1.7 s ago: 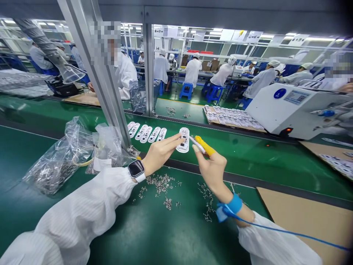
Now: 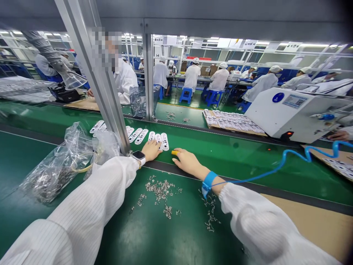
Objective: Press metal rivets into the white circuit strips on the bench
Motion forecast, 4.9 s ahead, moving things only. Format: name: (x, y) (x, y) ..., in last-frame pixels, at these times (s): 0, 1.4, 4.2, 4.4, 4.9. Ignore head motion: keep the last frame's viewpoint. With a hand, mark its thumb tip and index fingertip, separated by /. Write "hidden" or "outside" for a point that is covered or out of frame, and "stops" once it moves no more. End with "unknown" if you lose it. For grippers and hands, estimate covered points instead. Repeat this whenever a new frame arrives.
pair of white circuit strips: (155, 141) (147, 151) hidden hidden hidden
left hand: (161, 150)/(162, 144) outside (177, 206)/(187, 183) (200, 168)/(201, 158) (215, 129)/(211, 128)
right hand: (175, 159)/(173, 155) outside (280, 178)/(276, 184) (279, 156)/(276, 160) (260, 130)/(259, 132)

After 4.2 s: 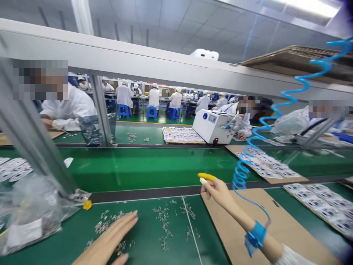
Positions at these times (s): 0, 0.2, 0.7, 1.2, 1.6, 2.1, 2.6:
left hand: (128, 235)/(137, 206) (151, 187)/(153, 176) (169, 146)/(166, 145) (167, 143)/(165, 144) (166, 139)/(165, 140) (169, 138)/(167, 140) (169, 139)/(168, 140)
right hand: (199, 179)/(200, 184) (202, 162)/(202, 164) (197, 142)/(197, 143) unknown

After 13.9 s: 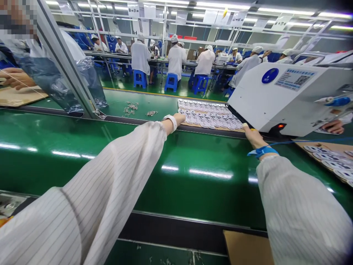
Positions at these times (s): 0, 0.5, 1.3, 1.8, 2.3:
cardboard tray of white circuit strips: (210, 116) (207, 118) (202, 121) (199, 130) (199, 130)

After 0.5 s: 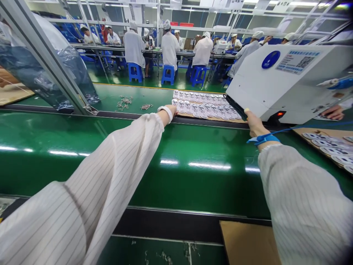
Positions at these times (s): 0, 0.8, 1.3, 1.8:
cardboard tray of white circuit strips: (204, 110) (198, 113) (195, 122) (195, 122)

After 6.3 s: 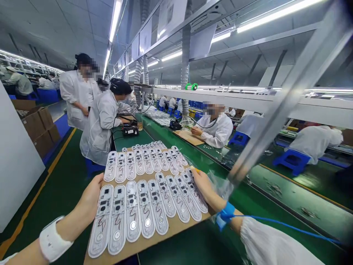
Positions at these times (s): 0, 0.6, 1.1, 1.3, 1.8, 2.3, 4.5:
cardboard tray of white circuit strips: (146, 193) (149, 159) stops
bunch of white circuit strips: (113, 219) (134, 168) (137, 169) (137, 168) (145, 180) (157, 196) hidden
left hand: (110, 176)/(116, 171) (128, 150)/(128, 152) (132, 156)/(129, 152) (141, 162)/(142, 155) (145, 173)/(146, 166) (156, 202)/(155, 193) unknown
right hand: (190, 167)/(189, 174) (170, 146)/(172, 148) (170, 144)/(172, 144) (163, 152)/(163, 154) unknown

